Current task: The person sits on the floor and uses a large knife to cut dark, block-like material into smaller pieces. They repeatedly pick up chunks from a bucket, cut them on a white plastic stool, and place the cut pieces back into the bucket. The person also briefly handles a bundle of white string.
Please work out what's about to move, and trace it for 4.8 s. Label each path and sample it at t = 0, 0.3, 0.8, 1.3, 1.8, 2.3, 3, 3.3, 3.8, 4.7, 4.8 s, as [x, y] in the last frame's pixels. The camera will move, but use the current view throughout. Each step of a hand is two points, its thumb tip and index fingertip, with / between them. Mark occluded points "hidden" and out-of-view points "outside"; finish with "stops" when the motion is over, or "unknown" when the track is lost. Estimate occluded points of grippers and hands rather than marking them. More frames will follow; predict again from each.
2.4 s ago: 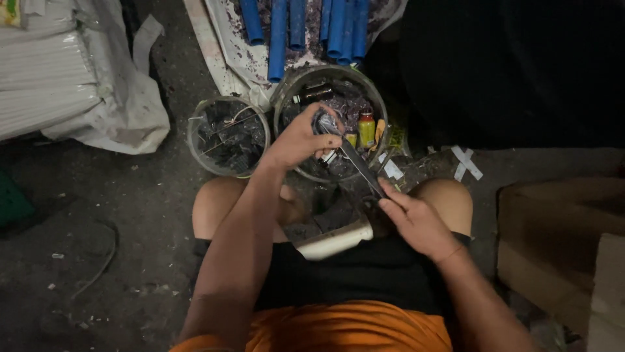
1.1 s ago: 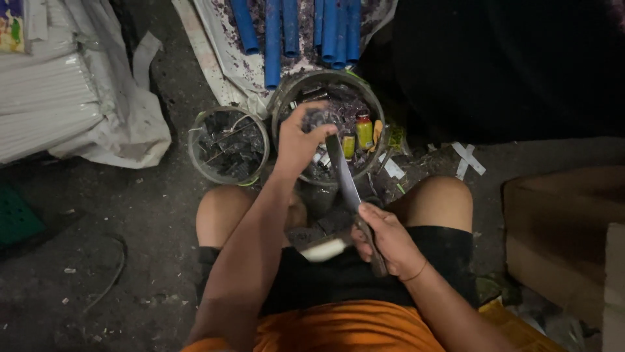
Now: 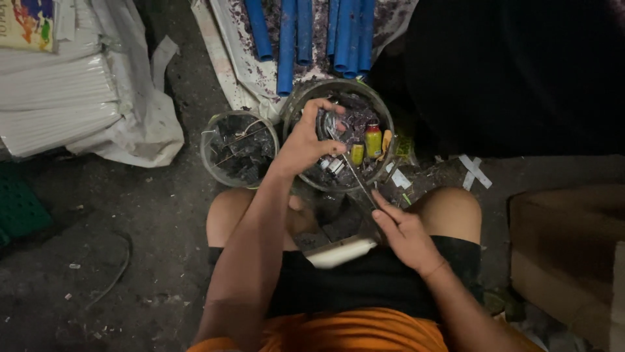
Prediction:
large knife: [364, 190] [360, 185] [367, 185] [361, 196] [366, 184] [366, 174] [364, 180] [365, 198] [378, 177] [372, 186] [365, 192]
left hand: [348, 149]/[332, 108] [345, 140]/[330, 112] [350, 155]/[335, 118] [351, 152]/[336, 118] [338, 133]/[325, 102] [342, 143]/[337, 103] [343, 135]/[338, 119] [348, 133]/[336, 119] [349, 143]/[349, 132] [347, 146]/[333, 127] [346, 148]/[335, 133]
right hand: [374, 212]/[370, 194] [371, 212]/[370, 190] [382, 210]/[374, 198] [374, 216]/[362, 209] [380, 212]/[371, 199] [380, 205]/[374, 191] [378, 206]/[369, 198] [382, 210]/[370, 222] [397, 200]/[390, 187] [385, 202]/[383, 220] [380, 206]/[375, 223]

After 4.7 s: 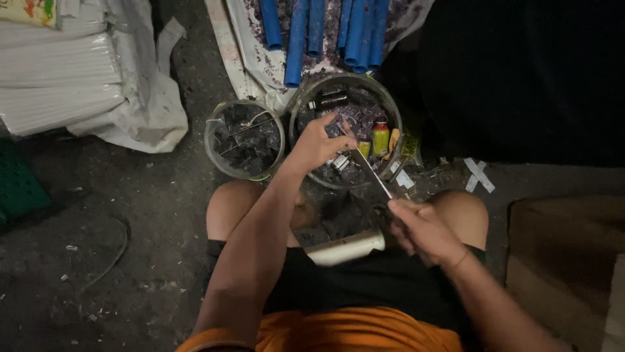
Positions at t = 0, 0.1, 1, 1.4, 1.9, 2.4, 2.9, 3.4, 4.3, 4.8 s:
large knife: [380, 186] [372, 191] [377, 181] [361, 188] [376, 174] [374, 178] [382, 173] [378, 188] [375, 198] [379, 178]
dark purple wax chunk: [336, 128] [340, 125] [335, 120] [326, 116] [335, 123] [328, 117] [340, 130] [341, 132] [339, 134] [335, 133]
left hand: [357, 143]/[343, 122] [356, 145]/[345, 129] [355, 143]/[348, 111] [345, 118]/[337, 109] [354, 134]/[350, 110] [341, 115]/[339, 111] [358, 150]/[355, 110] [362, 152]/[356, 124] [362, 158]/[353, 131] [354, 167]/[348, 134]
right hand: [392, 203]/[388, 221] [386, 206]/[380, 223] [390, 205]/[383, 196] [372, 203]/[362, 213] [392, 202]/[387, 191] [382, 201]/[373, 197] [405, 209]/[400, 191] [393, 206]/[388, 225] [391, 208]/[389, 232] [400, 200]/[395, 198]

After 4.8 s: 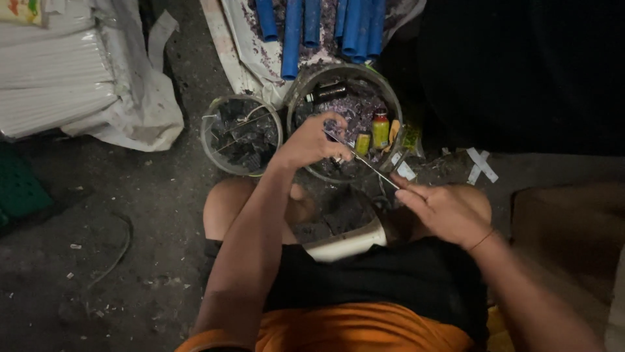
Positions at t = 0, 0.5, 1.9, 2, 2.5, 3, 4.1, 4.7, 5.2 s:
large knife: [378, 173] [367, 180] [360, 152] [359, 150] [380, 148] [402, 128] hidden [402, 119] [403, 124]
dark purple wax chunk: [332, 129] [328, 134] [316, 107] [318, 106] [344, 133] [368, 158] hidden hidden hidden
left hand: [352, 163]/[345, 129] [339, 145]/[336, 126] [333, 115]/[319, 95] [333, 113]/[318, 96] [316, 96]/[325, 112] [375, 141]/[372, 148] [498, 16]/outside [313, 145]/[303, 141] [312, 131]/[318, 130]
right hand: [400, 196]/[394, 194] [377, 194]/[376, 210] [373, 174]/[368, 166] [371, 176]/[365, 168] [379, 163]/[377, 160] [377, 163]/[387, 147] [399, 137]/[395, 139] [397, 141]/[394, 143] [398, 142]/[395, 137]

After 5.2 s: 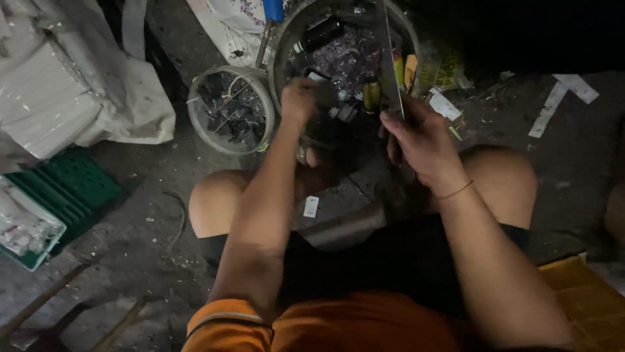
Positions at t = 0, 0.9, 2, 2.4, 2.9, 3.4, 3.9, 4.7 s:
large knife: [392, 83] [382, 89] [371, 86] [370, 81] [368, 88] [356, 86] [363, 62] hidden
round gray wax chunk: hidden hidden hidden hidden [295, 77] [320, 148] [190, 132] [292, 155]
white string: hidden hidden hidden hidden [304, 73] [332, 148] [277, 138] hidden
left hand: [309, 90]/[318, 86] [336, 102]/[335, 98] [314, 80]/[295, 52] [298, 77]/[291, 55] [298, 78]/[299, 56] [321, 168]/[310, 127] [204, 146]/[171, 139] [263, 168]/[230, 154]
right hand: [384, 112]/[385, 102] [374, 122]/[379, 121] [368, 129]/[368, 117] [370, 131]/[370, 127] [360, 127]/[380, 101] [341, 157]/[343, 133] [353, 139]/[357, 126] [352, 146]/[358, 135]

